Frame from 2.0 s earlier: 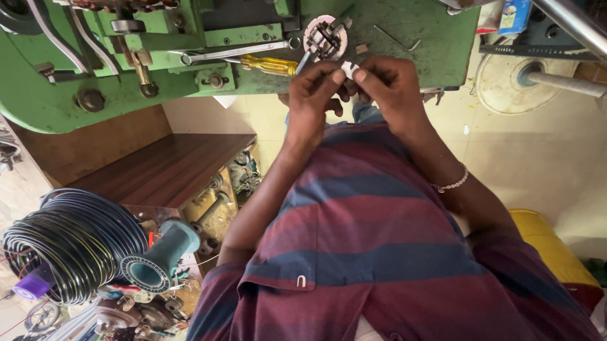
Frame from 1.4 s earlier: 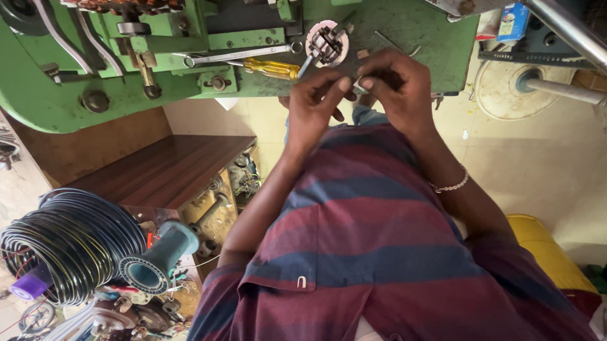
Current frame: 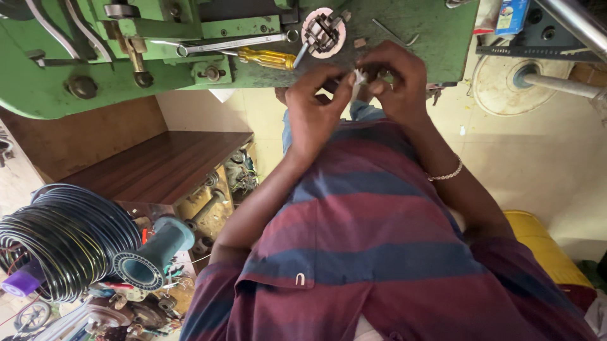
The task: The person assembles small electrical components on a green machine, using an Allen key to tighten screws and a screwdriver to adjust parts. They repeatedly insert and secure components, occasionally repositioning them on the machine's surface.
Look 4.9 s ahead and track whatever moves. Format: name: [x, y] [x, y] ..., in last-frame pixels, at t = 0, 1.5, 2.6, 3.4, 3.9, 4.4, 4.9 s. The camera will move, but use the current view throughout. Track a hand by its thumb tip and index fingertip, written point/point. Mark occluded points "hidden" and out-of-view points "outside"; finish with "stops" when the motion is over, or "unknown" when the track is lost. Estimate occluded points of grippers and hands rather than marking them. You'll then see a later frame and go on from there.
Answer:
small white insulating piece: [359, 77] [361, 62] [359, 69] [369, 42] stops
small white insulating piece: hidden hidden hidden [340, 79] [344, 85] [344, 73] [344, 68]
left hand: [351, 80]/[348, 73] [352, 65]/[350, 58] [356, 78]/[350, 67] [333, 81]/[323, 55] [337, 84]/[334, 75] [340, 79]/[336, 67] [329, 67]/[325, 60]
right hand: [361, 87]/[364, 64] [371, 61]/[365, 53] [364, 70]/[367, 68] [370, 50]/[371, 35] [352, 84]/[353, 71] [355, 69]/[356, 67] [354, 69]/[360, 64]

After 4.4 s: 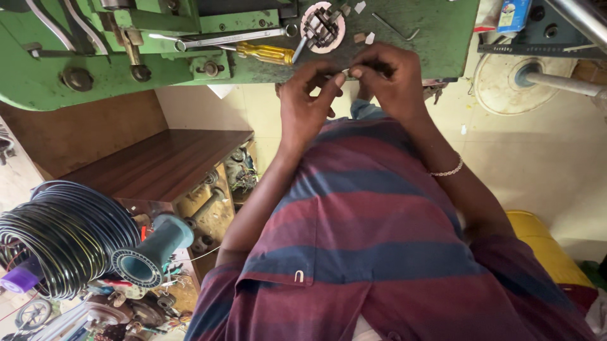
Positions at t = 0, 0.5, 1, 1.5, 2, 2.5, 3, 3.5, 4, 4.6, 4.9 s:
small motor rotor with pink-white disc and shaft: [322, 27] [322, 27] [333, 28] [332, 30] [327, 33] [328, 33] [327, 31] [328, 31] [327, 30] [320, 29] [325, 46]
metal Allen key: [394, 29] [394, 29] [394, 29] [394, 29] [394, 29] [394, 29] [394, 29] [394, 29] [394, 29] [386, 19] [383, 14]
left hand: [341, 79]/[337, 66] [330, 66]/[326, 59] [322, 46]/[332, 13] [324, 47]/[325, 17] [321, 46]/[319, 20] [319, 47]/[320, 21] [318, 47]/[319, 20] [320, 46]/[320, 20] [318, 45]/[320, 19] [313, 43]/[307, 8] [312, 56]/[312, 27]
right hand: [356, 69]/[357, 66] [355, 68]/[361, 63] [351, 45]/[359, 39] [345, 43]/[357, 38] [346, 44]/[353, 37] [371, 47]/[370, 34] [353, 39]/[363, 37] [345, 50]/[353, 46] [344, 50]/[353, 48] [375, 20]/[380, 20] [394, 14]/outside

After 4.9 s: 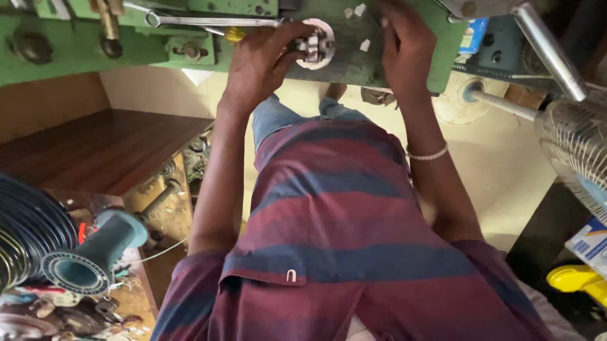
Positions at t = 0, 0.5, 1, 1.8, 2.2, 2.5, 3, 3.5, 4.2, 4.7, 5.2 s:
small motor rotor with pink-white disc and shaft: [315, 45] [305, 49] [309, 52] [304, 51] [301, 54] [301, 55] [301, 54] [304, 51] stops
metal Allen key: [375, 21] [370, 28] [385, 17] [342, 12] [309, 31] [307, 31] [354, 54] [344, 64] [339, 63] [343, 60] [376, 52]
left hand: [302, 53]/[308, 24] [310, 68]/[311, 33] [312, 71]/[311, 38] [306, 72]/[303, 36] [307, 70]/[301, 34] [305, 69]/[302, 36] [303, 70]/[302, 40] [306, 68]/[302, 34] [308, 68]/[306, 34] [304, 67]/[304, 33] [311, 68]/[309, 28]
right hand: [385, 23]/[385, 7] [395, 49]/[401, 35] [381, 41]/[401, 22] [346, 60]/[352, 35] [320, 60]/[322, 43] [318, 58]/[321, 44] [384, 60]/[386, 49] [363, 68]/[365, 63] [355, 65]/[352, 56] [359, 43]/[356, 61] [388, 48]/[384, 59]

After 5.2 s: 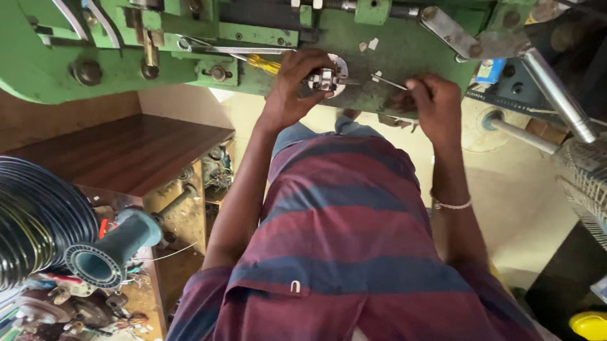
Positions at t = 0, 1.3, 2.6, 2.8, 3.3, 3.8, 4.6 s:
metal Allen key: [391, 82] [361, 77] [362, 70] [361, 71] [369, 80] [376, 89] [362, 93]
left hand: [330, 94]/[329, 59] [336, 103]/[348, 66] [336, 95]/[339, 64] stops
right hand: [402, 79]/[399, 88] [377, 82]/[382, 81] [376, 91]/[381, 67] [372, 87]/[381, 70] [395, 75]/[396, 68] [395, 94]/[393, 93] [379, 89]/[379, 97]

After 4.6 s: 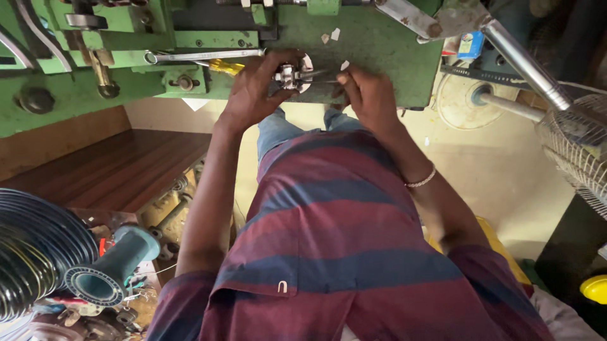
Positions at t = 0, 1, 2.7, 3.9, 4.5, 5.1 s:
metal Allen key: [324, 81] [324, 86] [229, 114] [229, 114] [229, 114] hidden
copper-wound stator: outside outside outside outside [120, 7] outside
left hand: [297, 93]/[294, 56] [292, 94]/[291, 59] [99, 36]/[106, 27] [133, 7]/outside [187, 11]/outside [207, 23]/outside
right hand: [341, 76]/[343, 84] [350, 76]/[346, 96] unknown

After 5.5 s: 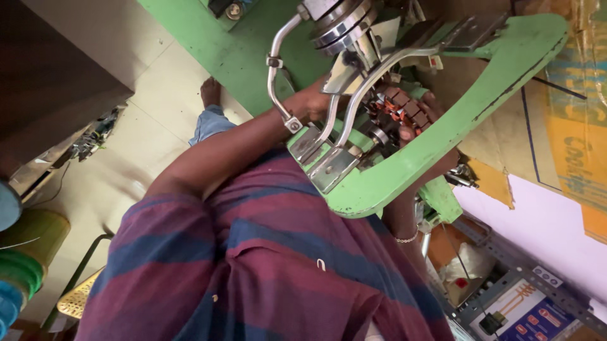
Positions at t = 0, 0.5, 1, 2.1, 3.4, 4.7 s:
copper-wound stator: [402, 111] [401, 105] [417, 114] [404, 116] [410, 126] [403, 125]
left hand: [358, 89]/[366, 78] [359, 94]/[365, 92] [332, 102]/[334, 86] [367, 100]/[374, 82] [364, 100]/[376, 93] [366, 93]/[376, 72]
right hand: [410, 116]/[433, 101] [402, 112]/[422, 97] [410, 127]/[419, 115] [407, 136]/[431, 120] [399, 133]/[425, 116] [381, 135]/[397, 121]

